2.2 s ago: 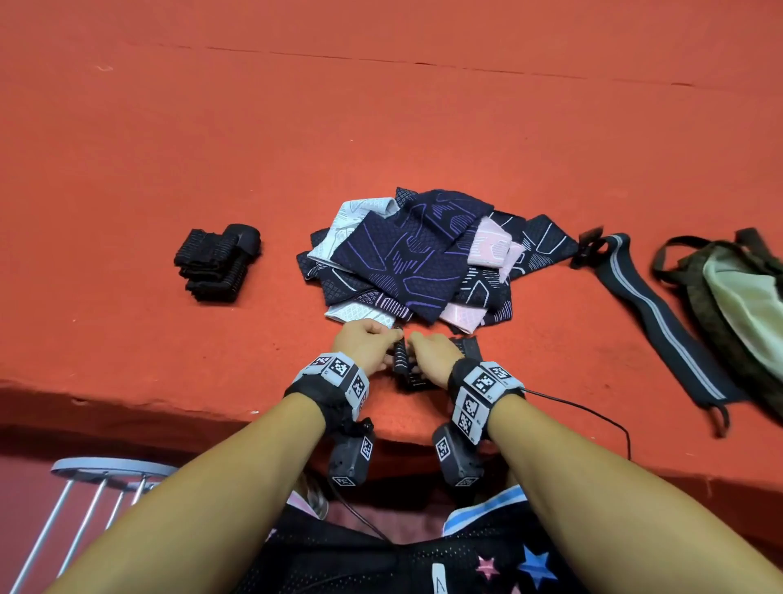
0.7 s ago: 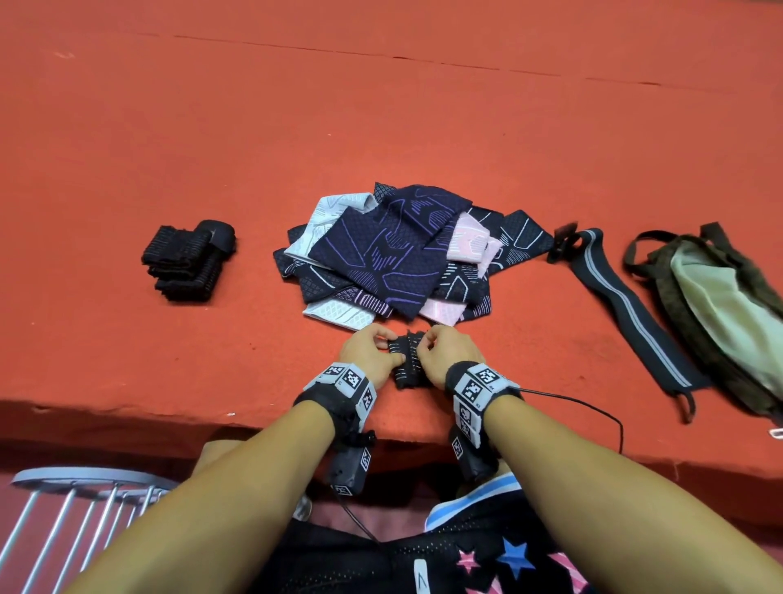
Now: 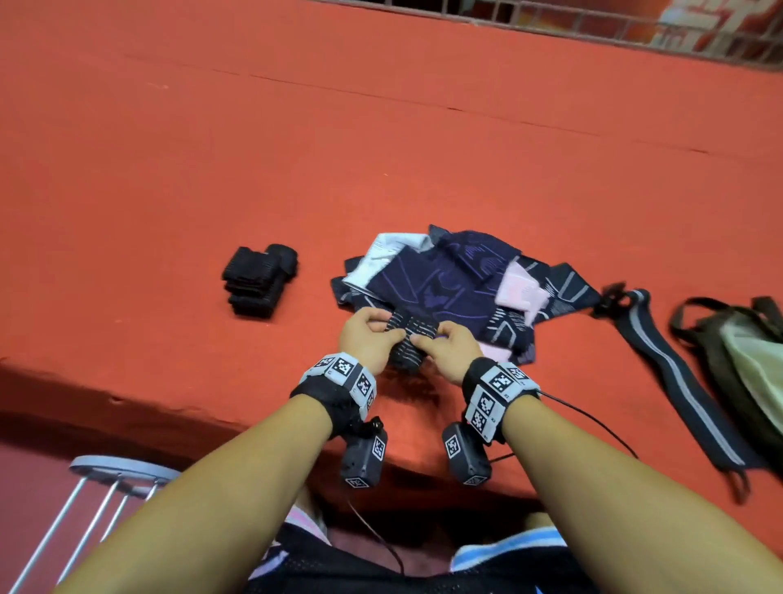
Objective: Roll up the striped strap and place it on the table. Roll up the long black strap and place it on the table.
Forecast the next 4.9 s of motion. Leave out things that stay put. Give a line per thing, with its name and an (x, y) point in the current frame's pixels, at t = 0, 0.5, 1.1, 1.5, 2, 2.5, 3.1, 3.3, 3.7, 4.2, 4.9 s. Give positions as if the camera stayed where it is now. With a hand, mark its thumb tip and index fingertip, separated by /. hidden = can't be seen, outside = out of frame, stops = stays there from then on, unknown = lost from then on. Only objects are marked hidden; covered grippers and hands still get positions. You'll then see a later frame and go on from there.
black strap with thin dashed stripes: (411, 339) (245, 236) (248, 264) stops
long black strap with grey center stripes: (675, 377) (675, 377) (675, 377) (675, 377) (675, 377) (675, 377) (676, 361) (671, 369) (621, 365) (533, 376) (462, 385)
left hand: (402, 336)/(391, 322) (237, 228)/(224, 231) (236, 258)/(227, 257) (222, 252)/(216, 245) (309, 233)/(312, 225) (563, 278)/(565, 276) (615, 366)/(623, 366) (611, 372)/(618, 371) (589, 367)/(571, 382) (497, 394)/(492, 384) (401, 375)/(390, 372)
right hand: (409, 339)/(423, 342) (255, 238)/(280, 230) (259, 263)/(269, 260) (262, 259)/(276, 254) (360, 249)/(372, 243) (600, 295)/(609, 294) (678, 389)/(689, 377) (673, 396)/(703, 395) (615, 383)/(604, 389) (548, 354)/(542, 360) (548, 371)/(557, 361)

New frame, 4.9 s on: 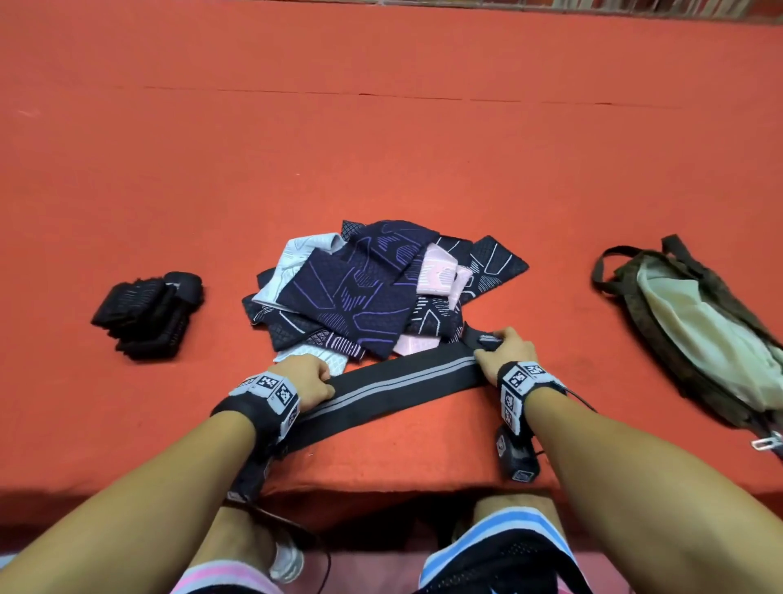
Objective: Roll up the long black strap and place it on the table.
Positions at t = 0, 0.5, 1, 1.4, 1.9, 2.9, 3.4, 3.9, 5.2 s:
long black strap with grey center stripes: (389, 387) (383, 383) (407, 397) (406, 404) (429, 401) (440, 402) (444, 403) (434, 421) (453, 416)
left hand: (328, 389)/(316, 388) (318, 383)/(313, 382) (316, 386)/(308, 389) (294, 379)/(293, 377) (252, 388)/(240, 390) (307, 392)/(299, 388) (318, 400)/(302, 404) (290, 391)/(283, 378) (327, 401)/(314, 410)
right hand: (479, 351)/(488, 339) (489, 350)/(492, 339) (540, 372)/(542, 376) (533, 360)/(575, 350) (309, 373)/(311, 377) (321, 394)/(334, 388) (332, 391)/(359, 369) (309, 403)/(323, 407) (345, 403)/(327, 393)

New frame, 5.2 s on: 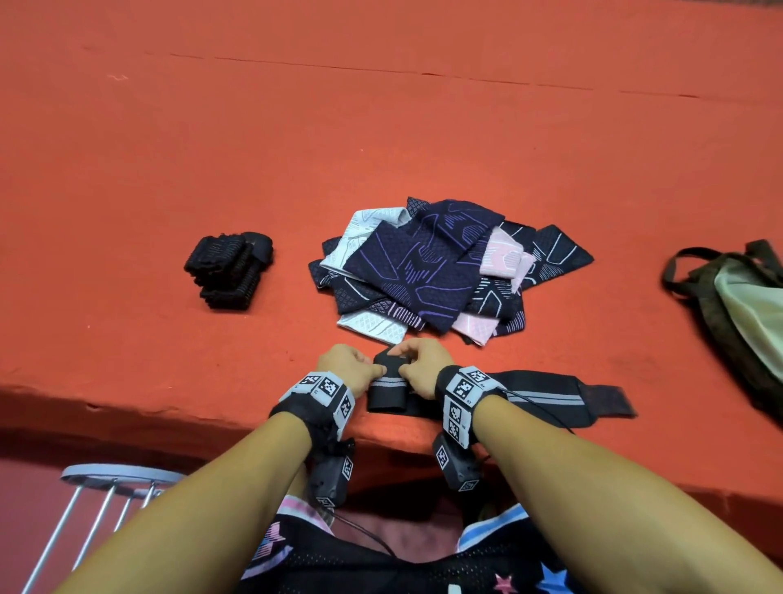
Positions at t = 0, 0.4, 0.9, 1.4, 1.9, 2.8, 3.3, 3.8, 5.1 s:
long black strap with grey center stripes: (511, 394) (511, 396) (425, 389) (423, 390) (425, 390) (429, 384) (432, 383) (434, 378) (437, 377)
left hand: (387, 366)/(374, 373) (386, 367)/(378, 369) (408, 344)/(403, 354) (408, 370)/(407, 364) (418, 375)/(408, 365) (416, 373)/(423, 360) (431, 368)/(411, 369) (429, 357)/(425, 359) (445, 351)/(431, 354)
right hand: (402, 371)/(386, 359) (404, 373)/(401, 367) (405, 341)/(408, 361) (420, 370)/(418, 371) (422, 372)/(440, 372) (431, 366)/(439, 381) (443, 376)/(453, 379) (435, 341)/(432, 376) (446, 374)/(442, 385)

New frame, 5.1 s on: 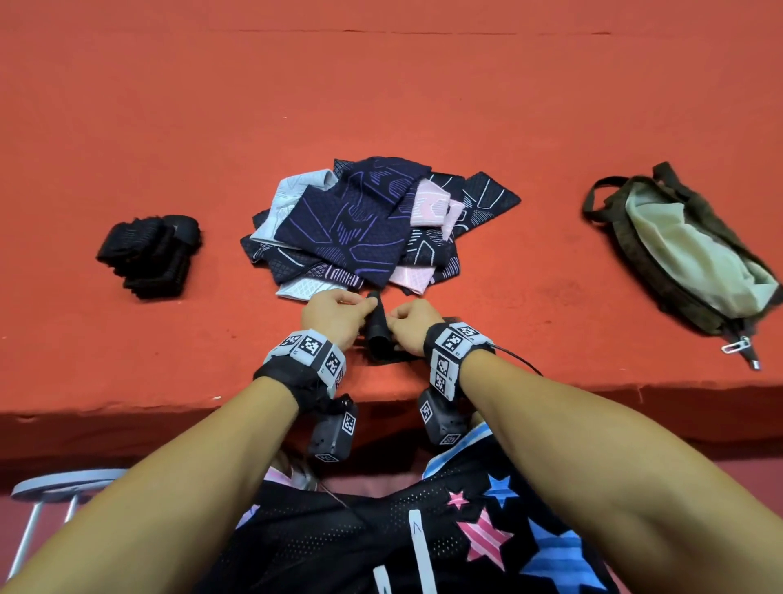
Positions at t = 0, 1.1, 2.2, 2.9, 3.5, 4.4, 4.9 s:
long black strap with grey center stripes: (378, 328) (407, 332) (401, 332) (315, 276) (138, 300) (161, 203) (153, 208)
left hand: (380, 302)/(368, 307) (405, 331)/(398, 315) (392, 326)/(383, 311) (308, 272)/(304, 274) (134, 291)/(132, 296) (147, 214)/(151, 215) (148, 217)/(141, 212)
right hand: (387, 325)/(384, 335) (430, 316)/(442, 311) (403, 323)/(432, 310) (314, 270)/(346, 281) (149, 298)/(169, 300) (167, 204)/(184, 219) (167, 211)/(180, 226)

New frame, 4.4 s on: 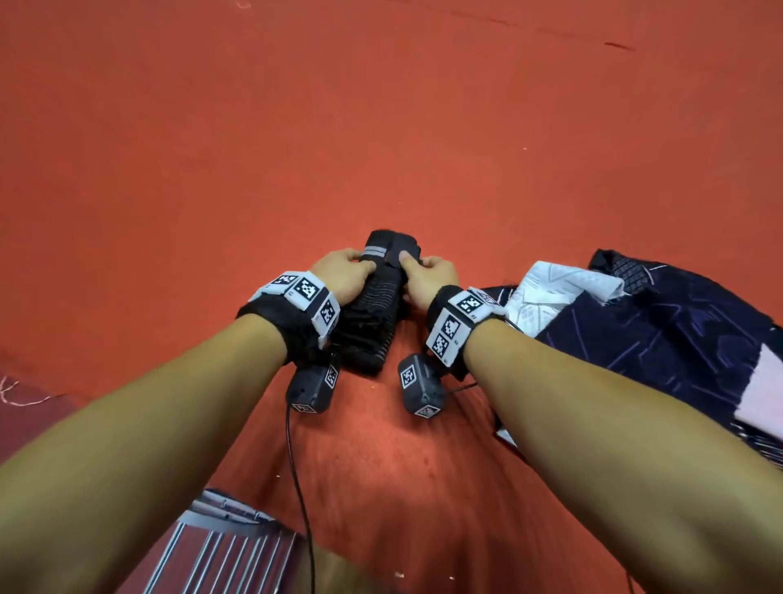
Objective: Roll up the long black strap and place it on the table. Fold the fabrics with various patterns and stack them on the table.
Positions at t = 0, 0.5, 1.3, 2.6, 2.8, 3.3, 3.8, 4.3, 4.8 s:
navy fabric sleeve with purple pattern: (655, 361) (655, 361) (655, 361) outside outside (666, 526) (646, 531) (649, 535) (654, 544)
left hand: (372, 260)/(370, 254) (374, 268)/(362, 249) (441, 242)/(440, 224) outside outside/(782, 398) (613, 502)/(618, 431) (568, 545)/(595, 560) (582, 564)/(594, 556) (607, 560)/(576, 557)
right hand: (393, 250)/(403, 271) (395, 264)/(403, 289) (529, 309)/(531, 314) outside outside (706, 531)/outside (657, 576)/(673, 567) outside/(667, 569) (680, 568)/outside

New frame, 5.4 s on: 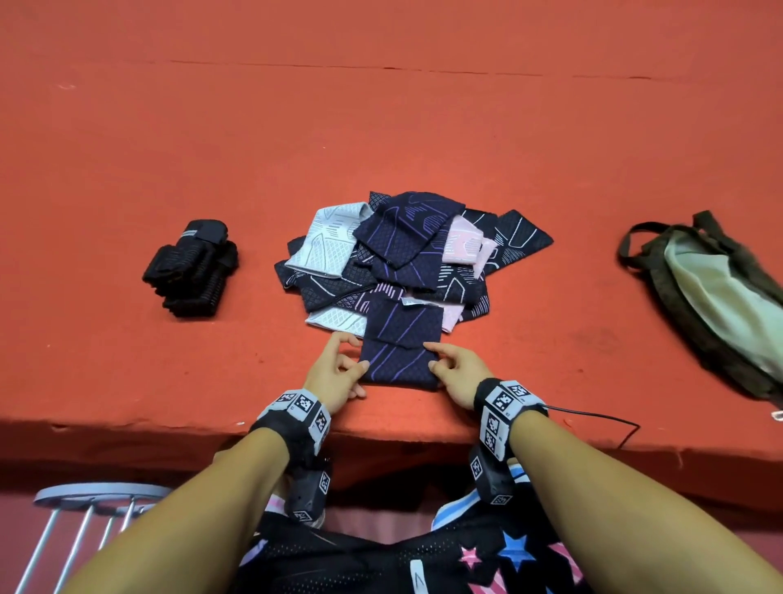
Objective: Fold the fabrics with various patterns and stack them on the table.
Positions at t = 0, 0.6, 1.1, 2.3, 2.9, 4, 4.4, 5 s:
navy fabric sleeve with purple pattern: (401, 343) (403, 341) (405, 353) (296, 320) (169, 338) stops
navy fabric sleeve with purple pattern: (409, 225) (409, 225) (409, 225) (409, 225) (409, 225) (409, 225) (416, 223) (426, 222)
left hand: (364, 362)/(361, 348) (381, 367)/(377, 361) (380, 356)/(369, 368) (263, 327)/(254, 323) (162, 337)/(147, 324) (336, 278)/(340, 269) (395, 220)/(388, 203) (401, 215)/(390, 208)
right hand: (431, 364)/(420, 348) (431, 351)/(428, 367) (440, 346)/(440, 371) (330, 325)/(329, 313) (197, 341)/(201, 332) (388, 274)/(399, 261) (426, 250)/(427, 234) (422, 233)/(422, 230)

